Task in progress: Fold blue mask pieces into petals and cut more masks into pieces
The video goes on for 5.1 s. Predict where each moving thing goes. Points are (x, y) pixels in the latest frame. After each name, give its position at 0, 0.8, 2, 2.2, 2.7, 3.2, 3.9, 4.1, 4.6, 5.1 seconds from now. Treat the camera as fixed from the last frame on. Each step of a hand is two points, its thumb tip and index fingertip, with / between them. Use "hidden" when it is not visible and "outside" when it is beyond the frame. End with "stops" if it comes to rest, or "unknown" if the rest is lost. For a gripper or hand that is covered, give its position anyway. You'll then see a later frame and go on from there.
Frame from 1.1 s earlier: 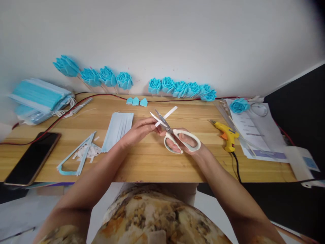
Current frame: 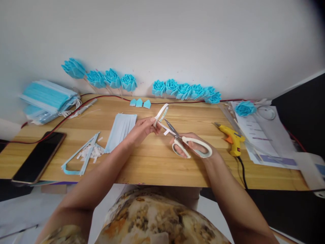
white-handled scissors: (183, 141) (182, 141) (179, 140) (176, 140) (164, 144) (164, 144) (163, 139) (170, 139) (171, 140) (184, 139)
thin white tape roll: (161, 114) (171, 120) (155, 110) (146, 104) (161, 114) (187, 112) (191, 116) stops
left hand: (156, 117)/(160, 126) (164, 130)/(164, 137) (154, 115)/(156, 121) (146, 109)/(149, 112) (153, 113)/(157, 119) (155, 116)/(154, 107) (125, 142)/(128, 140) (130, 146)/(133, 144) (130, 147)/(133, 146) (148, 153)/(151, 156)
right hand: (189, 144)/(172, 144) (188, 142)/(169, 144) (182, 145)/(166, 141) (173, 141)/(170, 138) (179, 130)/(173, 130) (187, 119)/(183, 118) (160, 154)/(163, 153) (171, 149)/(175, 151) (179, 146)/(174, 138) (189, 147)/(189, 138)

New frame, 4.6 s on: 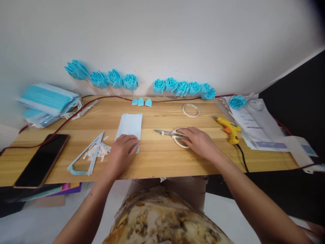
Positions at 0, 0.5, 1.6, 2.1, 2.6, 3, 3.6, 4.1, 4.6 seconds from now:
white-handled scissors: (174, 135) (187, 132) (173, 127) (175, 131) (174, 135) (172, 136) (175, 137) stops
small white tape piece: hidden hidden (170, 112) (166, 123) (170, 125) (171, 126) (188, 112) (192, 114) (191, 115)
small white tape piece: hidden hidden (171, 109) (165, 119) (170, 123) (170, 123) (170, 124) stops
left hand: (137, 143)/(139, 143) (158, 144)/(161, 147) (174, 124)/(171, 131) (175, 129)/(171, 138) (176, 132)/(167, 140) (174, 132)/(167, 140) (177, 132)/(168, 141) stops
right hand: (183, 139)/(177, 132) (193, 139)/(192, 130) (185, 138)/(179, 130) (193, 142)/(187, 137) (178, 126)/(177, 125) (175, 123)/(172, 124) (191, 110)/(189, 113) (194, 114)/(192, 114) (192, 115)/(190, 117)

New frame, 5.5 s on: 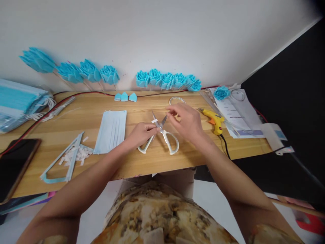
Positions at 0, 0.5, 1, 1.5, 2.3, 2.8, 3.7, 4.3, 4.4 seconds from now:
small white tape piece: (154, 121) (155, 121) (156, 122) (185, 105) (182, 108) (180, 108) hidden hidden hidden
right hand: (170, 113)/(166, 111) (154, 123)/(157, 125) (159, 121)/(157, 123) (185, 104)/(184, 105) (182, 107)/(179, 108) (181, 109)/(179, 111) (188, 99)/(185, 98) (182, 106)/(180, 107) (182, 106)/(179, 107)

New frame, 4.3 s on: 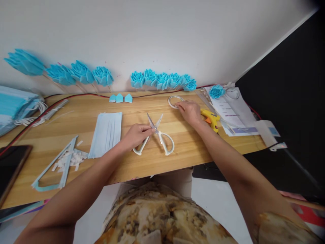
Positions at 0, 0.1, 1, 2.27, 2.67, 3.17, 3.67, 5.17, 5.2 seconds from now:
white-handled scissors: (156, 134) (156, 134) (155, 133) (156, 133) (155, 130) (148, 123) (178, 126) (177, 132) (177, 132)
light blue mask piece: hidden hidden hidden hidden hidden hidden hidden (143, 98) (150, 97)
left hand: (156, 130)/(148, 139) (156, 129)/(147, 139) (155, 129)/(147, 138) (156, 130)/(148, 139) (155, 126)/(149, 136) (150, 117)/(149, 128) (104, 137)/(106, 134) (106, 111)/(113, 108) (106, 115)/(113, 111)
right hand: (178, 105)/(176, 106) (178, 106)/(176, 106) (178, 104)/(176, 104) (185, 96)/(181, 94) (184, 97)/(185, 98) (149, 137)/(151, 115) (176, 125)/(177, 116) (152, 103)/(156, 104) (158, 100)/(162, 101)

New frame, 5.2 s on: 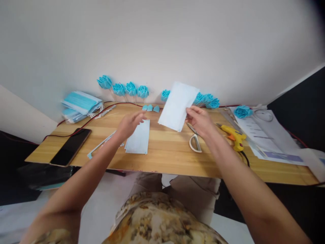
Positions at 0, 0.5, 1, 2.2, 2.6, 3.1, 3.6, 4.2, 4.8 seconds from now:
stack of light blue mask pieces: (138, 137) (138, 137) (138, 137) (155, 124) (151, 124) (157, 127) (153, 126) (150, 129) (154, 124)
light blue mask piece: (178, 106) (183, 121) (177, 135) stops
light blue mask piece: hidden hidden hidden hidden hidden (165, 123) (174, 114) (160, 127) (189, 105)
left hand: (145, 116)/(147, 115) (141, 133)/(141, 126) (132, 115)/(132, 113) (149, 115)/(149, 120) (150, 116)/(150, 118) (151, 118)/(155, 113) (151, 120)/(153, 117) stops
right hand: (184, 109)/(186, 111) (189, 117)/(188, 119) (144, 123)/(147, 119) (167, 117)/(168, 115) (178, 113)/(176, 112) (166, 118)/(166, 117) (174, 112)/(174, 113) (161, 122)/(160, 123) (186, 106)/(182, 108)

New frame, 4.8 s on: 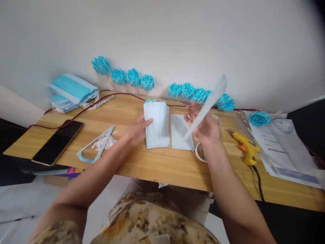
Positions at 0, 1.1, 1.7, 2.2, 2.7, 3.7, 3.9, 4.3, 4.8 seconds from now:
stack of light blue mask pieces: (157, 125) (162, 127) (165, 132) (148, 125) (150, 132) (153, 141) stops
light blue mask piece: (181, 132) (181, 132) (181, 132) (181, 132) (185, 130) (190, 132) (182, 128) (174, 122) (170, 128)
light blue mask piece: (206, 108) (164, 127) hidden hidden hidden hidden hidden hidden hidden
left hand: (156, 119)/(157, 115) (150, 108)/(163, 112) (164, 128)/(164, 124) (148, 119)/(145, 112) (151, 126)/(151, 118) (179, 124)/(177, 123) (175, 122)/(173, 124) (168, 113)/(168, 115) (168, 115)/(164, 114)
right hand: (202, 109)/(195, 109) (169, 123)/(169, 122) (173, 122)/(175, 108) (189, 115)/(186, 114) (188, 115)/(188, 116) (191, 111)/(191, 101) (192, 113)/(190, 102) (183, 129)/(176, 124) (179, 131)/(173, 126)

